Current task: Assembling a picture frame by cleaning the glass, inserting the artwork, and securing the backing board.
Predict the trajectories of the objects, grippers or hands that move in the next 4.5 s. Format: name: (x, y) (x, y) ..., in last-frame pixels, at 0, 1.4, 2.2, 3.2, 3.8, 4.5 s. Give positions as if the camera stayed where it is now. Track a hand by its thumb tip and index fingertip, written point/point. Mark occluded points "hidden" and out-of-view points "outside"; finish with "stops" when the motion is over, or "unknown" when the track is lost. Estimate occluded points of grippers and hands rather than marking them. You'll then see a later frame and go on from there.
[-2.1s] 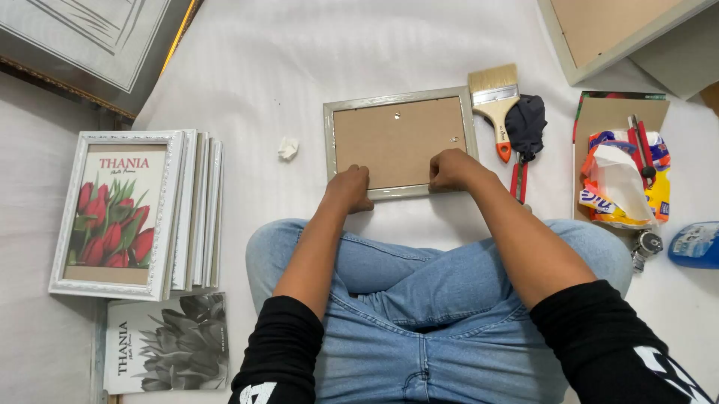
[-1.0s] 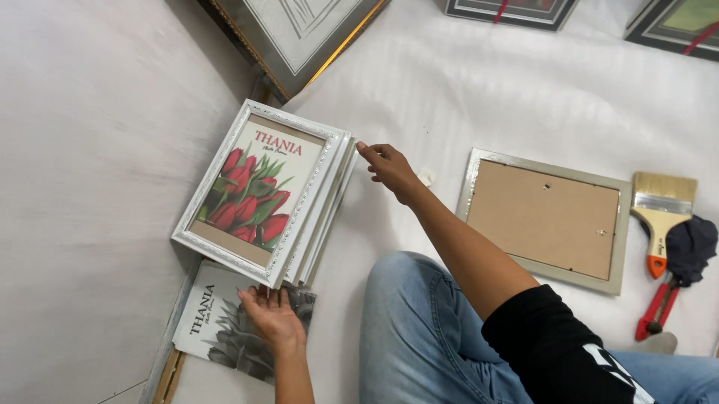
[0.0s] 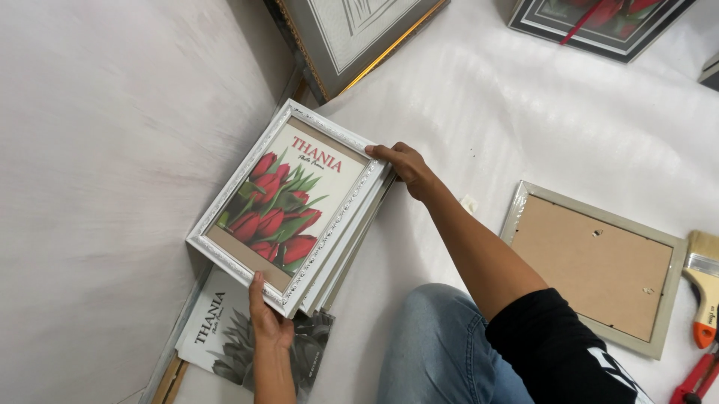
stack of white picture frames with tulip prints: (290, 209) (318, 219) (316, 219) (279, 185) (246, 170) (248, 167)
left hand: (257, 279)/(266, 268) (263, 272)/(281, 258) (253, 263)/(273, 262) (192, 236)/(243, 252) (254, 255)/(254, 268) (255, 244)/(248, 267)
right hand: (371, 149)/(379, 157) (371, 122)/(398, 144) (383, 163)/(417, 144) (303, 152)/(326, 148) (256, 160)/(291, 126) (257, 180)/(276, 137)

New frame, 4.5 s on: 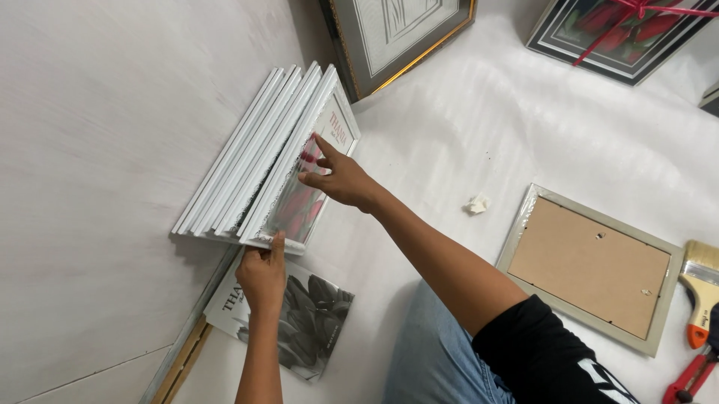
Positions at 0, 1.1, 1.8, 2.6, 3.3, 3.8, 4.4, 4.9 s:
left hand: (284, 234)/(272, 256) (352, 257)/(320, 248) (607, 240)/(592, 212) (535, 237)/(510, 218) (534, 241)/(518, 229) (529, 239)/(517, 232) (534, 240)/(520, 233) (535, 228)/(516, 225)
right hand: (298, 174)/(315, 135) (371, 227)/(373, 208) outside (705, 328)/(696, 320) (670, 316)/(665, 319) (663, 314)/(662, 322) (672, 319)/(668, 323) (682, 313)/(676, 310)

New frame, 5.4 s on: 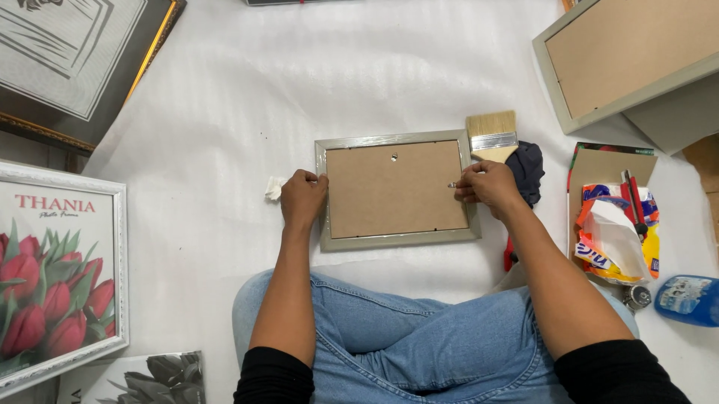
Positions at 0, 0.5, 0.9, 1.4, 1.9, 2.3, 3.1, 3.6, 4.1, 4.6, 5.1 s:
left hand: (323, 179)/(315, 184) (323, 180)/(315, 184) (323, 184)/(316, 184) (324, 187)/(315, 185) (326, 187)/(315, 186) (328, 190)/(315, 186) (330, 195)/(316, 187) (332, 198)/(316, 187) (334, 198)/(317, 188) (335, 197)/(316, 187) (340, 200)/(316, 179)
right hand: (465, 178)/(465, 175) (464, 177)/(464, 175) (460, 177)/(462, 176) (464, 186)/(460, 182) (464, 191)/(459, 190) (462, 190)/(461, 189) (462, 191)/(460, 191) (463, 193)/(461, 193) (467, 190)/(458, 187) (465, 195)/(459, 195) (461, 197)/(458, 197)

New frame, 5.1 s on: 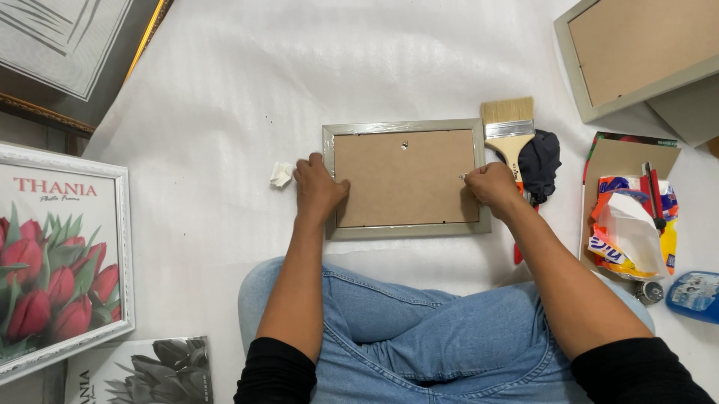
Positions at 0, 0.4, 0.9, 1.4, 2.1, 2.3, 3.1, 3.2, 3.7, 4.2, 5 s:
brown backing board: (406, 178) (406, 178) (406, 178) (406, 178) (405, 168) (408, 171) (426, 138) (426, 132) (401, 46) stops
left hand: (345, 185)/(322, 163) (438, 239)/(438, 215) (440, 234)/(441, 217) (439, 230)/(441, 219) (342, 195)/(318, 180) (340, 170)/(318, 163) (352, 158)/(350, 146) (349, 151)/(348, 135) (337, 64)/(332, 54) (359, 78)/(336, 55) (367, 207)/(358, 205)
right hand: (471, 184)/(468, 184) (470, 183)/(467, 183) (469, 182)/(469, 181) (469, 178)/(469, 180) (468, 171)/(471, 171) (469, 170)/(477, 169) (500, 130)/(497, 133) (509, 123)/(505, 126) (491, 130)/(491, 131) (482, 148)/(482, 146) (438, 216)/(445, 206)

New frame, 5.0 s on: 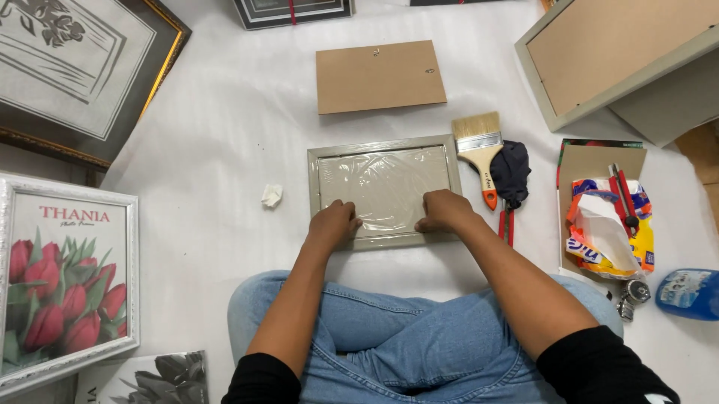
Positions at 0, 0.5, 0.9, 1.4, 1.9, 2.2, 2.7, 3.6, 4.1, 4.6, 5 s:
clear plastic film: (386, 191) (384, 191) (385, 186) (386, 139) (383, 115) stops
left hand: (357, 222)/(349, 220) (367, 220)/(351, 214) (354, 198)/(346, 199) (349, 118)/(344, 115) (340, 210)/(322, 193) (333, 215)/(309, 198) (344, 228)/(319, 211) (357, 218)/(324, 216) (347, 215)/(332, 217) (351, 223)/(330, 224) (351, 222)/(325, 221)
right hand: (423, 226)/(430, 218) (420, 192)/(424, 195) (425, 167)/(426, 170) (425, 152)/(439, 107) (444, 181)/(447, 179) (478, 193)/(491, 188) (449, 195)/(456, 193) (433, 203)/(447, 195) stops

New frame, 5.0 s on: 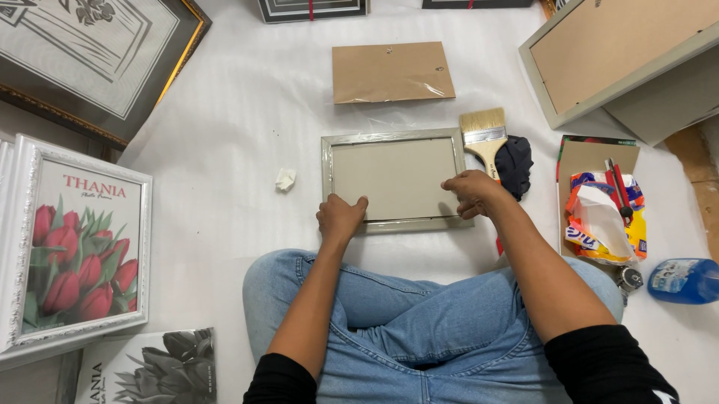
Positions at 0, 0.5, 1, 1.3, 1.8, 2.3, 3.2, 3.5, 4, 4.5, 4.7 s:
grey cardboard insert sheet: (394, 180) (399, 172) (403, 171) (408, 159) (407, 149) (507, 153) outside (671, 117) stops
left hand: (365, 201)/(338, 203) (388, 214)/(350, 192) (383, 214)/(359, 196) (381, 211)/(358, 199) (392, 208)/(367, 197) (498, 185)/(482, 138) (678, 176)/(676, 136) (634, 174)/(630, 144) (390, 156)/(379, 140) (299, 156)/(289, 154) (291, 160)/(279, 155)
right hand: (446, 185)/(458, 182) (444, 185)/(457, 181) (446, 176)/(465, 179) (450, 158)/(458, 155) (413, 178)/(416, 179) (560, 186)/(553, 189) outside outside (580, 89)/(577, 82) (480, 163)/(491, 166) (499, 165)/(520, 156)

